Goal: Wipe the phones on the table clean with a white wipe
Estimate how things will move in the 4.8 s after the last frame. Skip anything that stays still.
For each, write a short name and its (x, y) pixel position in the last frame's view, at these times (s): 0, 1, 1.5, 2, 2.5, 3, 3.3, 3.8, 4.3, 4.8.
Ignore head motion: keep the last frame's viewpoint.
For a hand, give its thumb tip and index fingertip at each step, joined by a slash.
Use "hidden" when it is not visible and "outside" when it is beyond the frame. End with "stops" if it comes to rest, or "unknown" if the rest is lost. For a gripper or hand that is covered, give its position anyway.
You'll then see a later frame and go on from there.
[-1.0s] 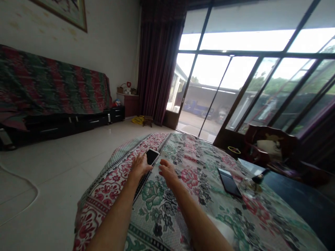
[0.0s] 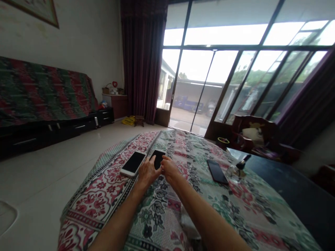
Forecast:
small white smartphone: (157, 160) (188, 172) (187, 172) (188, 171) (187, 172) (187, 172) (187, 172) (187, 172) (187, 171) (187, 173)
white wipe: (189, 224) (189, 224) (189, 224) (189, 224) (189, 224) (205, 215) (200, 216) (205, 191) (192, 179) (189, 161)
left hand: (160, 167)/(154, 156) (189, 175)/(184, 165) (188, 181)/(184, 167) (186, 184)/(185, 167) (185, 184)/(184, 168) (184, 184)/(184, 168) (181, 180)/(182, 173) (180, 181)/(180, 183) stops
right hand: (163, 164)/(163, 156) (196, 173)/(195, 167) (195, 177)/(192, 169) (196, 178)/(192, 170) (198, 175)/(192, 171) (197, 234)/(189, 221) (191, 227)/(184, 219) (196, 194)/(192, 192) (185, 181)/(182, 181) (181, 161)/(180, 163)

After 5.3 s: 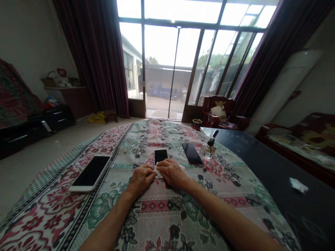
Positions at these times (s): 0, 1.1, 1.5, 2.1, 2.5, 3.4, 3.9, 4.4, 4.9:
white wipe: (161, 169) (169, 171) (163, 156) (162, 168) (161, 165) (163, 173) (159, 151) (164, 151) (168, 165)
left hand: (155, 173)/(157, 177) (154, 172)/(156, 173) (154, 172)/(156, 172) (153, 171)/(155, 172) (157, 177)/(156, 168) (157, 177)/(155, 165) (157, 176)/(156, 164) stops
right hand: (160, 172)/(155, 171) (170, 175)/(165, 175) (163, 157)/(161, 159) (163, 172)/(157, 169) (161, 166)/(156, 165) (164, 176)/(157, 174) (155, 153)/(152, 154) (165, 150)/(161, 151) (173, 172)/(164, 166)

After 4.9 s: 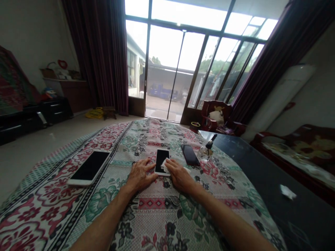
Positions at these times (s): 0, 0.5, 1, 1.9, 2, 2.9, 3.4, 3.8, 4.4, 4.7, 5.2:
white wipe: (166, 165) (167, 156) (161, 157) (161, 151) (160, 153) (163, 167) (159, 153) (165, 152) (166, 175) (163, 166) (160, 153)
right hand: (171, 172)/(163, 165) (170, 159)/(164, 156) (162, 158)/(156, 157) (162, 153)/(156, 152) (161, 153)/(156, 153) (166, 169)/(158, 164) (160, 153)/(155, 152) (167, 153)/(162, 150) (170, 178)/(162, 171) (166, 169)/(159, 164) (160, 154)/(155, 152)

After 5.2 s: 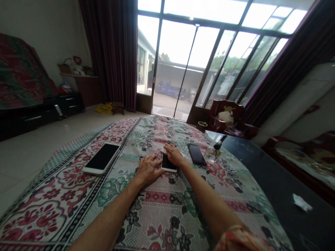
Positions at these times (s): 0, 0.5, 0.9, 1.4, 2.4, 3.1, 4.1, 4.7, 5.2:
white wipe: (166, 150) (168, 168) (166, 154) (165, 155) (173, 155) (173, 156) (168, 157) (169, 159) (179, 157)
left hand: (163, 170)/(163, 161) (162, 170)/(162, 161) (163, 169)/(162, 163) (163, 168)/(163, 162) (176, 170)/(164, 154) (164, 171)/(160, 157) stops
right hand: (167, 151)/(162, 148) (170, 171)/(163, 165) (167, 154)/(161, 151) (167, 156)/(162, 152) (176, 157)/(172, 154) (176, 157)/(172, 156) (170, 161)/(165, 161) (169, 164)/(165, 161) (179, 159)/(174, 160)

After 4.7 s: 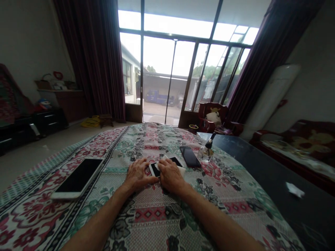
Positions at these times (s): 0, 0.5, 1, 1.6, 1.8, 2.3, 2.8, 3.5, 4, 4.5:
white wipe: (161, 166) (171, 162) (168, 161) (159, 167) (166, 166) (162, 168) (160, 169) (160, 165) (167, 158) (169, 158)
right hand: (161, 172)/(157, 169) (171, 165)/(166, 166) (169, 166)/(163, 164) (164, 173)/(154, 176) (172, 170)/(163, 174) (169, 173)/(159, 176) (164, 173)/(157, 176) (160, 171)/(154, 174) (165, 162)/(161, 162) (162, 165)/(160, 162)

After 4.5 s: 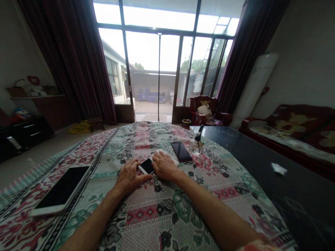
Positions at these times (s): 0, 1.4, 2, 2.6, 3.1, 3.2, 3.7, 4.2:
white wipe: (160, 155) (159, 153) (149, 162) (156, 155) (155, 156) (148, 160) (160, 153) (155, 155)
left hand: (149, 176)/(143, 165) (150, 176)/(143, 165) (146, 174)/(142, 165) (149, 176)/(142, 166) (146, 173)/(141, 162) (145, 172)/(141, 162) (146, 174)/(142, 162) (143, 172)/(141, 160)
right hand: (153, 163)/(152, 160) (158, 158)/(157, 159) (147, 173)/(145, 168) (155, 161)/(153, 160) (150, 167)/(149, 162) (147, 170)/(145, 170) (157, 158)/(155, 162) (152, 163)/(149, 161)

